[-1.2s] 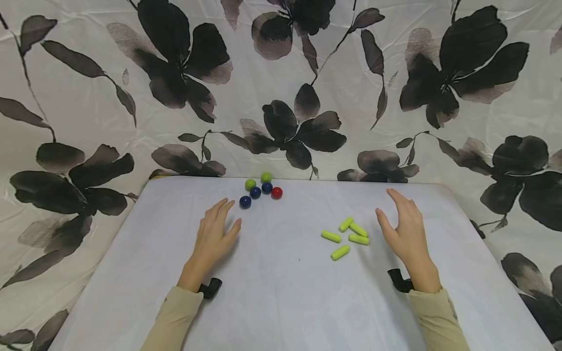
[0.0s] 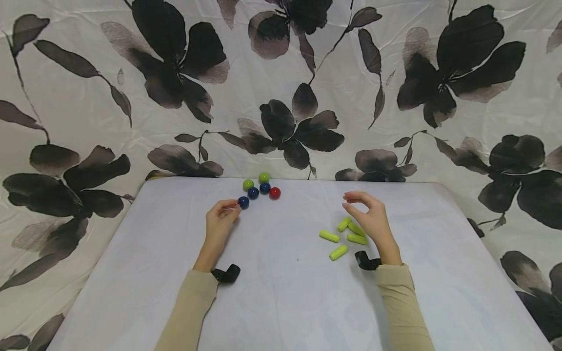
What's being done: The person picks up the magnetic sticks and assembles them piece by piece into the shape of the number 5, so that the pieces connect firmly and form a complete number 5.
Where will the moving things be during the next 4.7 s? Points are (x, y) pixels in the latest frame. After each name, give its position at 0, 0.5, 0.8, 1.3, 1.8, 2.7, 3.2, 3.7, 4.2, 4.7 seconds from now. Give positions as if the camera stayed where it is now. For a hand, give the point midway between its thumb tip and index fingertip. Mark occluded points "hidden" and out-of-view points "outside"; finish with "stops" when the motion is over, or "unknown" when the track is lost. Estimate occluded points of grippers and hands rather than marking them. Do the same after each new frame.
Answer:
dark blue magnetic ball: (243, 203) (243, 203) (243, 203) (243, 202) (243, 202) (243, 201) (243, 202) (243, 202) (252, 209) (267, 226)
yellow-green magnetic stick: (329, 236) (329, 236) (329, 236) (329, 235) (327, 235) (305, 240) (295, 243) stops
left hand: (232, 204) (230, 199) (234, 200) (235, 201) (237, 200) (238, 200) (239, 199) (239, 201) (247, 208) (263, 225)
right hand: (336, 199) (328, 217) (322, 228) (319, 234) (317, 235) (295, 240) (285, 243) stops

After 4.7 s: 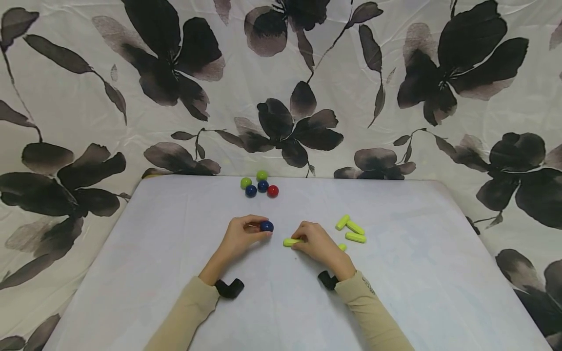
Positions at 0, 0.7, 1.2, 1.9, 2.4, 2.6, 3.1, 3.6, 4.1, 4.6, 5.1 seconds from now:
dark blue magnetic ball: (266, 227) (275, 241) stops
left hand: (262, 226) (271, 240) stops
right hand: (282, 242) (283, 242) (282, 242) (281, 242) (281, 242) (281, 241) (280, 242) (280, 241) (280, 242) (283, 226) (277, 193)

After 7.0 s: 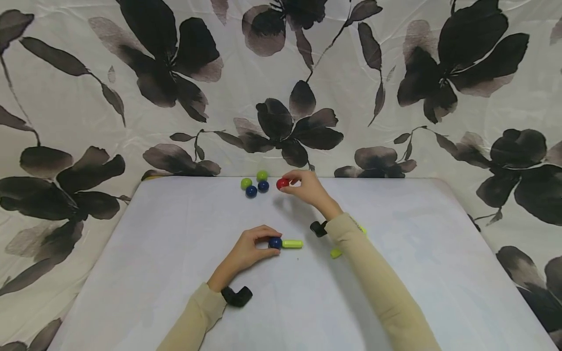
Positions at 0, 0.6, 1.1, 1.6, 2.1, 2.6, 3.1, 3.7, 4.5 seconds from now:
red magnetic ball: (283, 184) (306, 199) (314, 222) (312, 238) (309, 242) stops
right hand: (274, 184) (297, 198) (303, 221) (301, 237) (298, 242) (297, 242) (297, 242) (297, 241) (319, 228)

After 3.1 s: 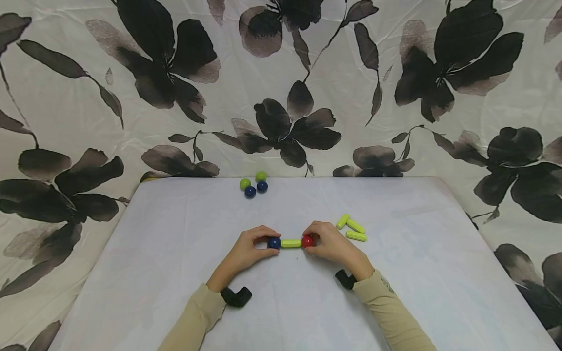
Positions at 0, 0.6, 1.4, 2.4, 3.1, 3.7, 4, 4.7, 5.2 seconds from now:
yellow-green magnetic stick: (336, 252) (336, 252) (336, 252) (340, 252) (332, 236) (299, 237) (287, 242) (274, 264) (274, 261)
right hand: (296, 242) (296, 241) (318, 227) (330, 252) (322, 239) (292, 238) (280, 246) (267, 262) (266, 259)

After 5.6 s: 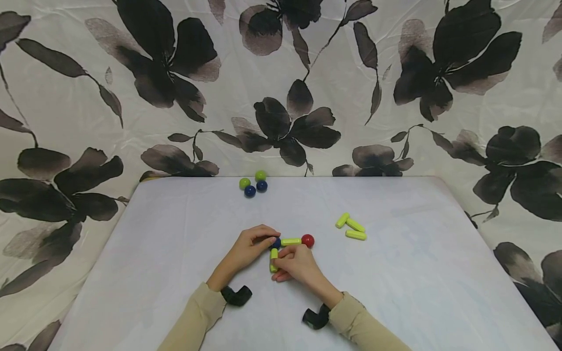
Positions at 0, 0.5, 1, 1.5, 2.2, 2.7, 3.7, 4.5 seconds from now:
dark blue magnetic ball: (261, 186) (261, 186) (261, 186) (261, 186) (261, 186) (261, 186) (270, 193) (270, 183)
right hand: (266, 258) (266, 258) (270, 248) (270, 209) (260, 172) (256, 180) (260, 196) (257, 184)

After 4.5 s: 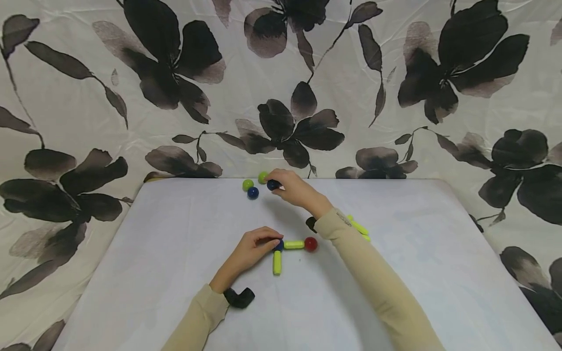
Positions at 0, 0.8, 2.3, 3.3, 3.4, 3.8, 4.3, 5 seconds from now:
dark blue magnetic ball: (273, 184) (287, 196) (281, 283) stops
right hand: (260, 186) (274, 198) (270, 283) (267, 282) (268, 282) (266, 280) (270, 270) (298, 237)

